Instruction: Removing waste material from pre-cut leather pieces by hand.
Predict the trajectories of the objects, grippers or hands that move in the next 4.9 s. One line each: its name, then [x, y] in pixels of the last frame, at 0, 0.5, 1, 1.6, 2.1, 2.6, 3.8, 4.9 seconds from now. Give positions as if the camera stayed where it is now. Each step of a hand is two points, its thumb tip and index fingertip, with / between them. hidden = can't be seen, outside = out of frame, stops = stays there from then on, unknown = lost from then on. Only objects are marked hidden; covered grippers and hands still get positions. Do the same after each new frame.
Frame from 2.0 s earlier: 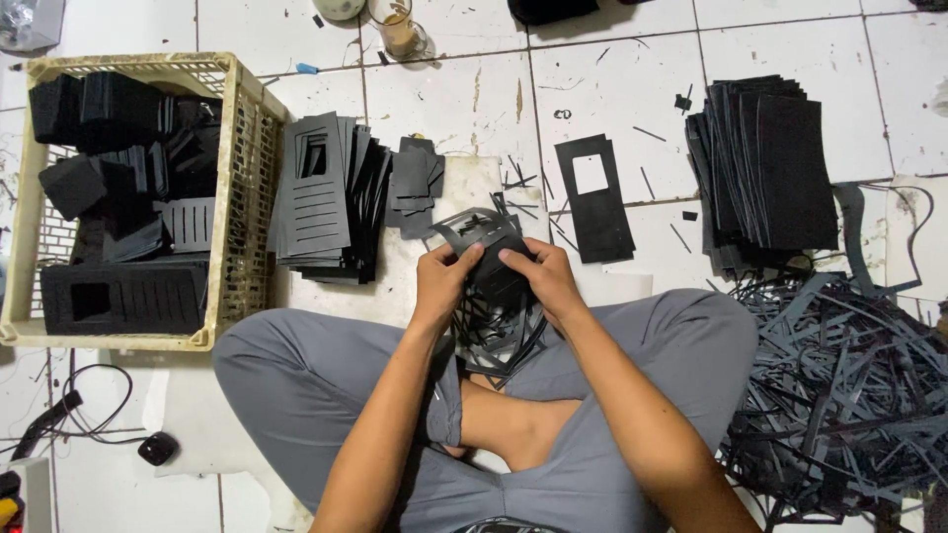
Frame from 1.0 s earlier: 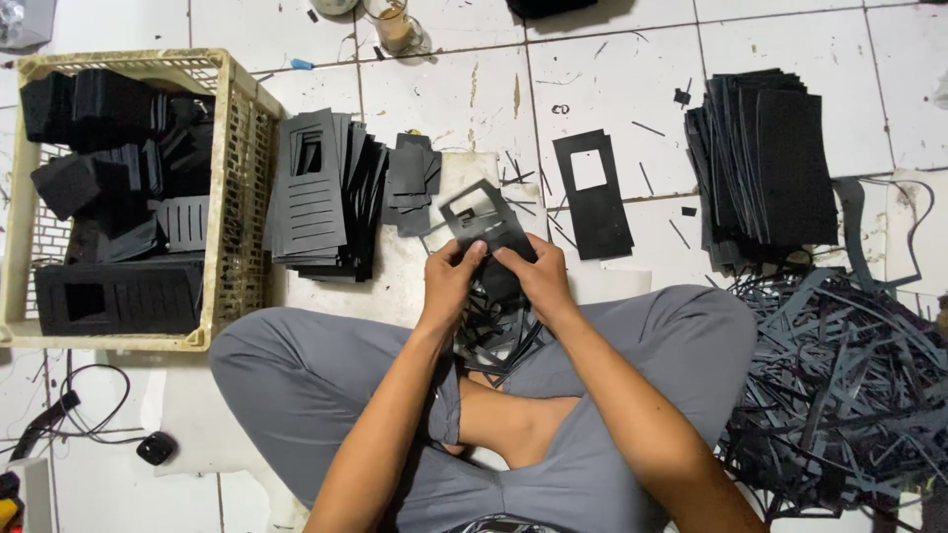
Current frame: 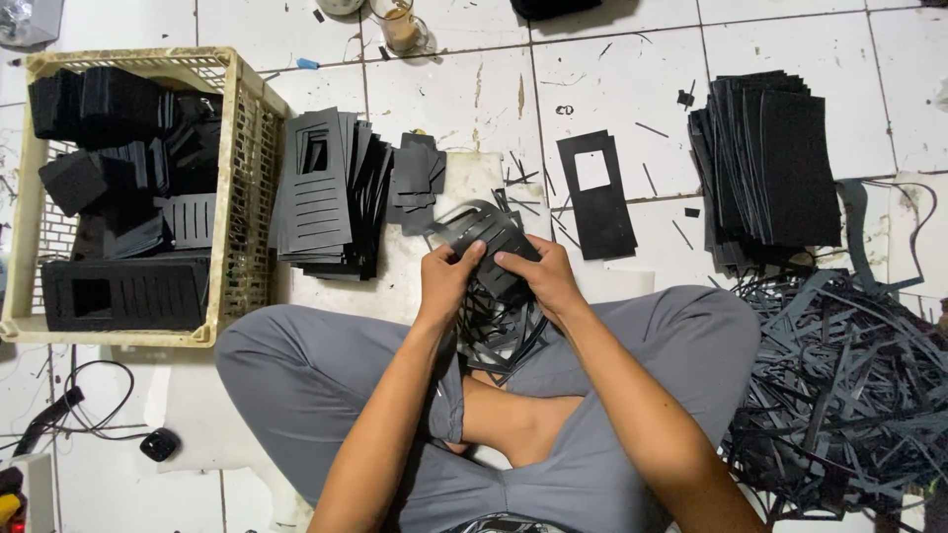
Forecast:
black leather panel with window and slots: [495, 244] [494, 239] [492, 236] [495, 235] [487, 236] [480, 232] [479, 226] [486, 231]
left hand: [486, 243]/[479, 253] [490, 247]/[482, 259] [490, 249]/[484, 258] [490, 243]/[488, 252] [500, 250]/[496, 260] [489, 245]/[482, 252] [480, 245]/[483, 258] [447, 235]/[467, 257]

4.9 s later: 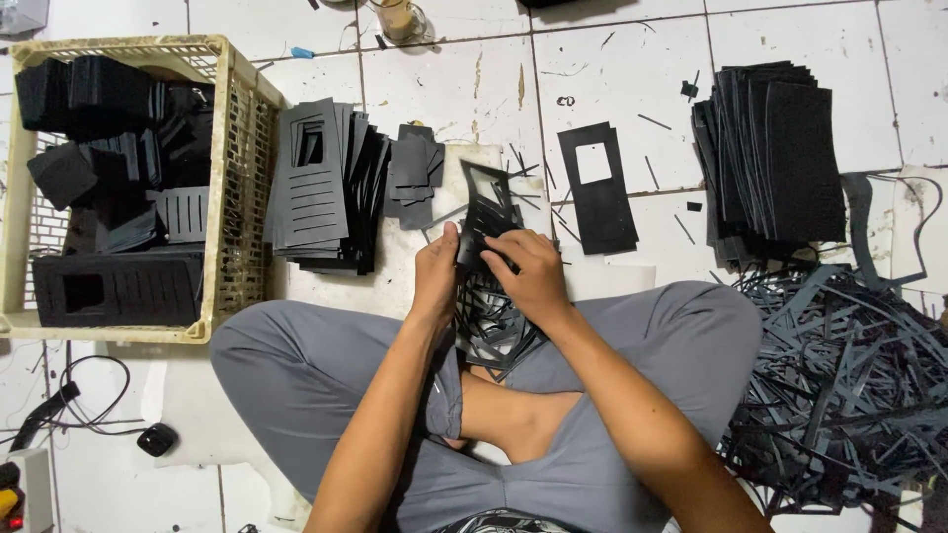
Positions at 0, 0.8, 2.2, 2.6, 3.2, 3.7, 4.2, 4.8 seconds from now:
black leather panel with window and slots: [486, 222] [486, 224] [514, 226] [486, 219] [501, 229] [506, 236] [464, 214] [480, 208]
left hand: [447, 226]/[467, 248] [476, 232]/[478, 238] [491, 253]/[501, 246] [460, 235]/[464, 233] [484, 240]/[486, 237] [500, 248]/[496, 249] [435, 220]/[445, 221] [455, 233]/[453, 228]
right hand: [483, 252]/[483, 240] [496, 245]/[495, 238] [500, 248]/[496, 252] [488, 248]/[484, 240] [496, 247]/[496, 255] [501, 248]/[496, 255] [494, 256]/[490, 263] [506, 233]/[508, 215]

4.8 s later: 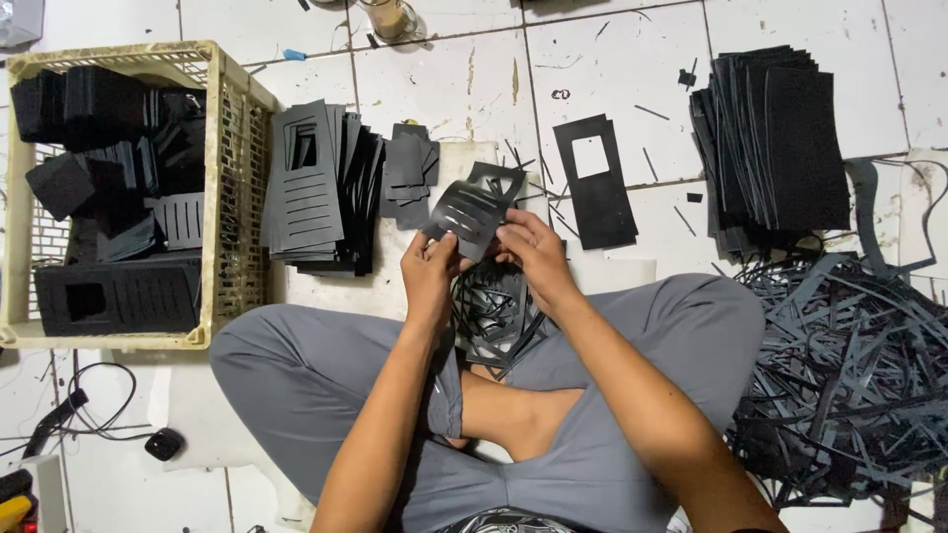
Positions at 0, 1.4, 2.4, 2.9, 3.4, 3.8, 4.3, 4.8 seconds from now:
black leather panel with window and slots: [476, 209] [469, 225] [471, 223] [469, 226] [467, 228] [476, 232] stops
left hand: [451, 235]/[449, 230] [468, 241]/[472, 246] [479, 247]/[465, 222] [476, 247]/[455, 217] [477, 247]/[462, 224] [484, 254]/[463, 218] [482, 250]/[463, 215] [461, 249]/[452, 215]
right hand: [502, 233]/[504, 214] [478, 254]/[479, 256] [496, 238]/[495, 231] [494, 243]/[495, 242] [494, 242]/[493, 243] [489, 246]/[493, 242] [509, 227]/[506, 227] [517, 227]/[512, 218]

